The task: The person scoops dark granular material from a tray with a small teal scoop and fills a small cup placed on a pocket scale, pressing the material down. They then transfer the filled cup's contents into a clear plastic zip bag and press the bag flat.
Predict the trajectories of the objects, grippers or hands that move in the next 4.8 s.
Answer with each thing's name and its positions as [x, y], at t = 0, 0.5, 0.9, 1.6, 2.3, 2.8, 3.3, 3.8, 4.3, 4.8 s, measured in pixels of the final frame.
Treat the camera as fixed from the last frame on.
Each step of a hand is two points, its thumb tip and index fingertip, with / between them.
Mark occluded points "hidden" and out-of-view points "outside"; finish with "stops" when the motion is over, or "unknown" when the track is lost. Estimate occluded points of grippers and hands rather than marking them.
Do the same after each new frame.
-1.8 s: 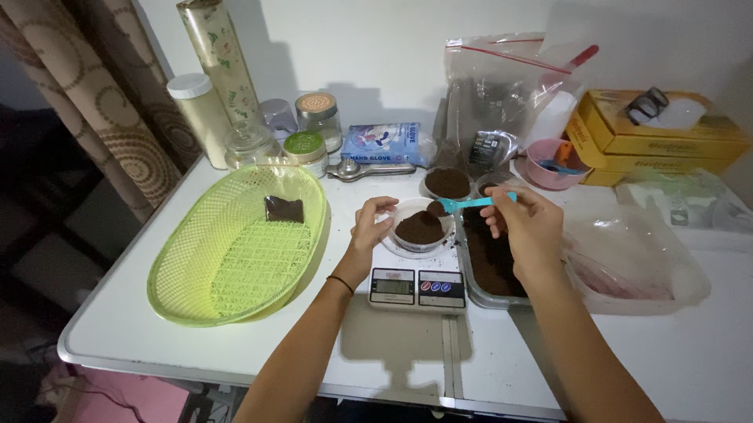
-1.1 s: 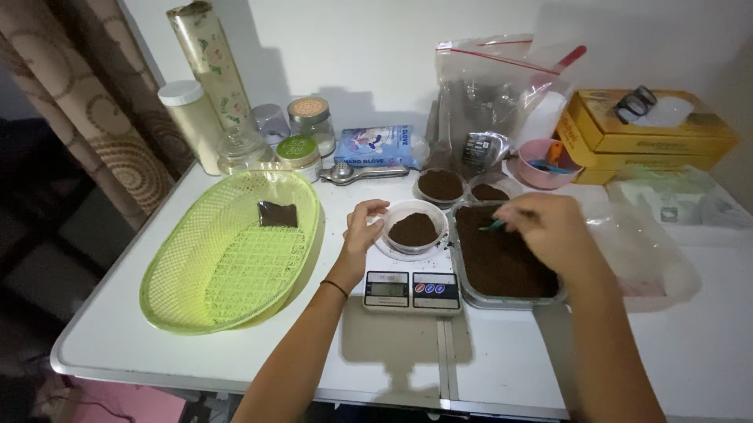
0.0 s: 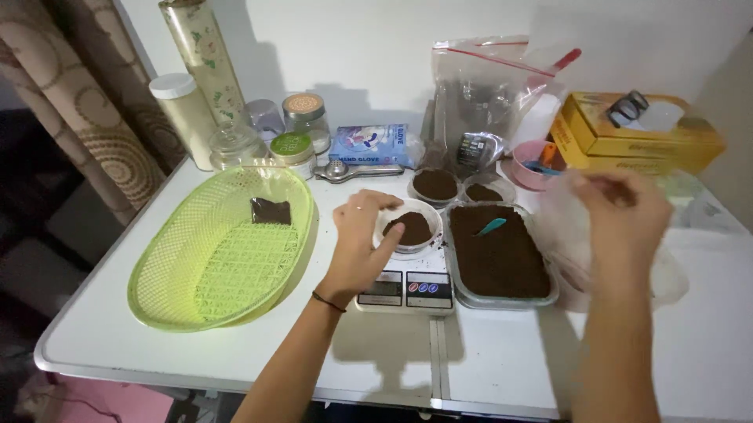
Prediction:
small clear zip bag: [562, 211] [363, 165] [290, 164] [305, 195] [315, 207] [269, 177] [313, 215] [327, 201] [333, 207] [342, 192]
left hand: [400, 231]/[401, 205] [361, 206]/[338, 173] [324, 206]/[317, 192] [326, 215]/[319, 204] [317, 212]/[317, 210] [300, 213]/[299, 213] [307, 211]/[313, 215] [298, 212]/[296, 219] [311, 202]/[296, 171] [291, 204]/[250, 162]
right hand: [575, 185]/[591, 175] [370, 162]/[407, 143] [308, 200]/[324, 193] [331, 194]/[330, 202] [325, 207]/[325, 193] [333, 209]/[306, 216] [318, 207]/[313, 204] [357, 199]/[353, 186] [346, 201]/[335, 178] [374, 180]/[376, 166]

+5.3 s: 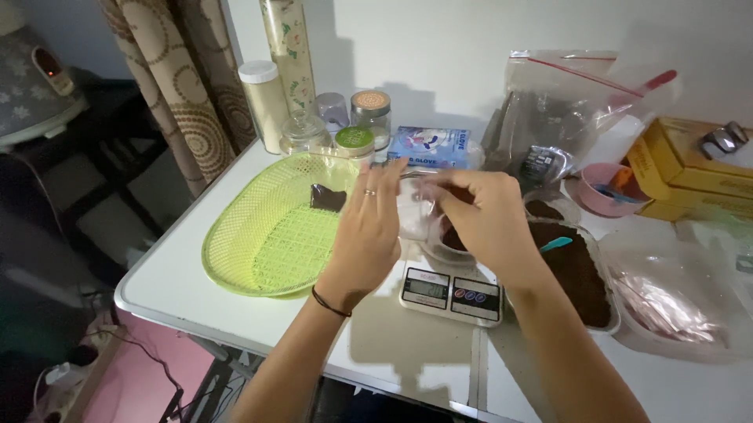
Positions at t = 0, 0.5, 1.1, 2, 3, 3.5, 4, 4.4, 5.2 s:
small teal plastic scoop: [554, 244] [554, 244] [554, 244] hidden [560, 241] [574, 223] [522, 209] [494, 230] [499, 218]
small clear zip bag: [416, 207] [415, 198] [429, 216] [454, 215] [421, 222] [416, 219] [418, 221] [424, 223] [433, 235]
left hand: [374, 215]/[404, 155] [383, 213]/[398, 153] [438, 225]/[422, 161] [474, 217]/[470, 181] [443, 226]/[427, 201] [438, 228]/[426, 206] [442, 227]/[427, 209] [447, 232]/[435, 211] [447, 240]/[437, 205]
right hand: [430, 196]/[424, 191] [425, 178]/[437, 193] [421, 205]/[409, 196] [523, 219]/[510, 182] [567, 242]/[571, 220] [603, 222]/[601, 210] [545, 213]/[547, 203] [512, 231]/[513, 227] [528, 220]/[529, 219]

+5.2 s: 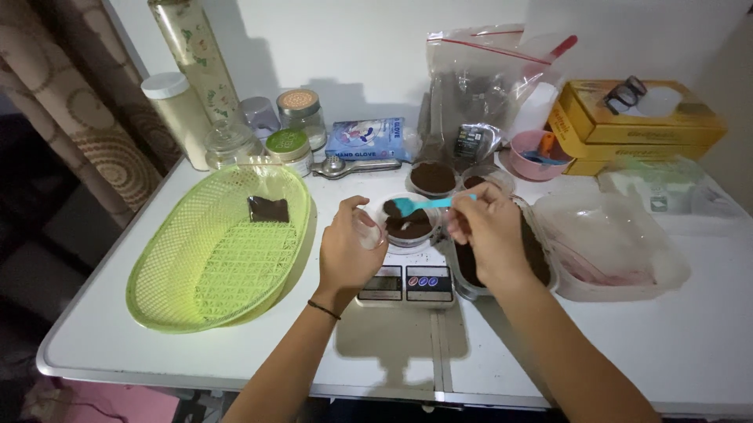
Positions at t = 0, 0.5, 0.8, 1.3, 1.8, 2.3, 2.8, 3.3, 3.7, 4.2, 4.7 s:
small teal plastic scoop: [431, 204] [407, 215] [443, 206] [435, 222] [424, 218] [432, 199] [428, 221] [435, 205] [403, 235] [434, 212] [432, 217]
left hand: [383, 235]/[367, 202] [390, 234]/[370, 203] [390, 235]/[370, 204] [396, 237]/[376, 205] [398, 245]/[371, 198] [392, 235]/[359, 200] [393, 233]/[349, 193] [394, 241]/[365, 206] [394, 240]/[359, 195] [393, 234]/[351, 196] [395, 238]/[358, 199]
right hand: [456, 202]/[458, 200] [417, 229]/[417, 223] [459, 203]/[461, 202] [454, 211]/[450, 213] [446, 209]/[446, 207] [454, 202]/[452, 195] [443, 217]/[442, 218] [467, 198]/[465, 198] [410, 238]/[406, 230] [444, 212]/[444, 209] [453, 213]/[451, 213]

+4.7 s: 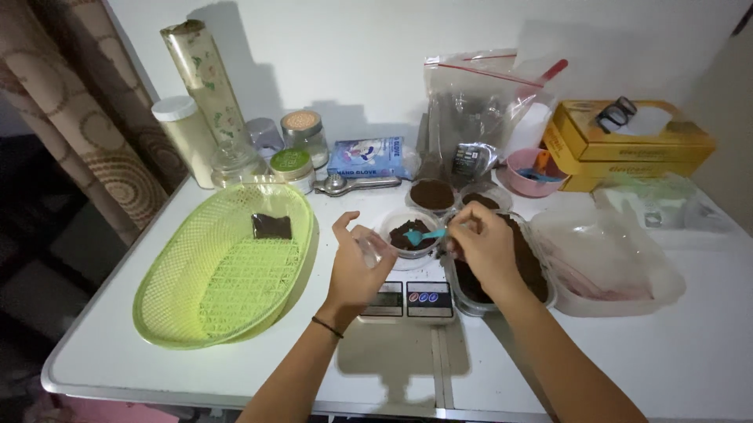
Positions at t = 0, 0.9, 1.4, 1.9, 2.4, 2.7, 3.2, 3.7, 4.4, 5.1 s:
small teal plastic scoop: [431, 234] [403, 227] [422, 239] [435, 223] [403, 249] [423, 217] [422, 235] [433, 223] [399, 233] [430, 239]
right hand: [451, 230]/[449, 230] [428, 232]/[426, 225] [444, 231]/[443, 235] [464, 214]/[465, 216] [412, 247]/[414, 238] [442, 223]/[443, 217] [437, 233]/[437, 227] [464, 217]/[466, 220] [422, 235]/[428, 223] [445, 232]/[443, 228]

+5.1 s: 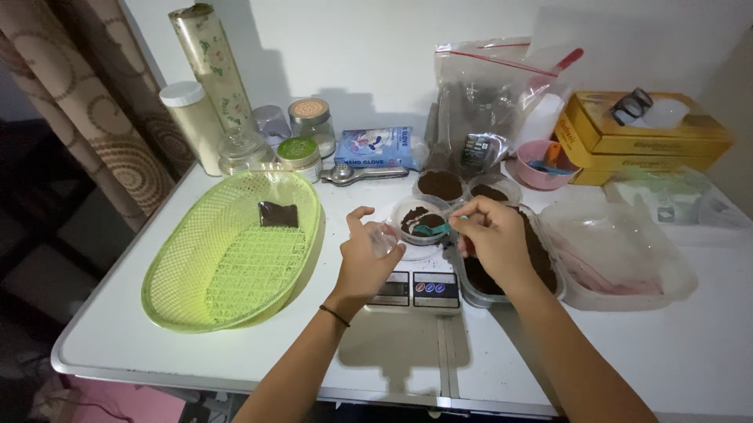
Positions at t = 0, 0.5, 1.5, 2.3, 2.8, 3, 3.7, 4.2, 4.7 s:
small teal plastic scoop: [439, 229] [446, 217] [443, 202] [434, 228] [443, 216] [435, 222] [434, 223] [431, 225] [431, 203]
right hand: [455, 222]/[452, 218] [474, 206]/[473, 208] [463, 207]/[463, 201] [462, 218]/[458, 222] [476, 208]/[475, 210] [468, 210]/[466, 213] [467, 211]/[466, 213] [466, 213]/[465, 215] [454, 209]/[454, 205]

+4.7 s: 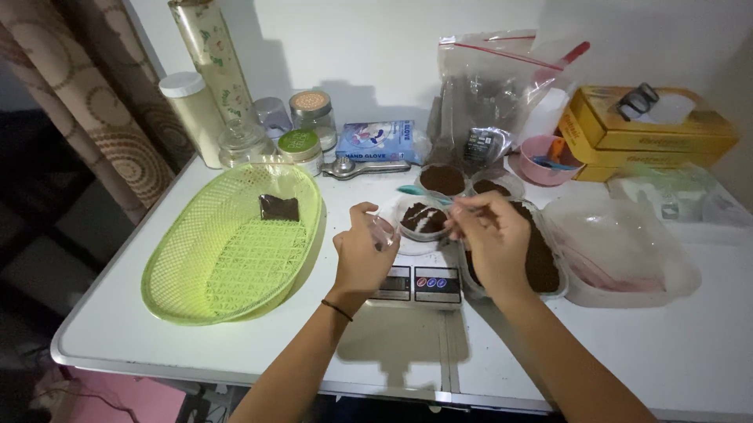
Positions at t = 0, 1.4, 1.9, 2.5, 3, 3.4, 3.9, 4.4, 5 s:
small teal plastic scoop: [432, 196] [437, 221] [441, 216] [411, 218] [445, 204] [434, 213] [436, 209] [437, 208] [442, 209]
small clear zip bag: [381, 231] [384, 234] [387, 235] [384, 236] [371, 216] stops
left hand: [397, 239]/[378, 209] [399, 240]/[380, 212] [400, 247]/[383, 212] [396, 245]/[379, 212] [386, 221]/[363, 202] [394, 217]/[371, 196] [398, 217]/[380, 203] [395, 214]/[369, 188] [395, 215]/[366, 190]
right hand: [455, 203]/[455, 198] [467, 212]/[463, 214] [471, 205]/[469, 208] [436, 221]/[437, 214] [461, 200]/[458, 191] [453, 205]/[452, 199] [447, 217]/[446, 208] [447, 218]/[442, 209] [455, 214]/[450, 209]

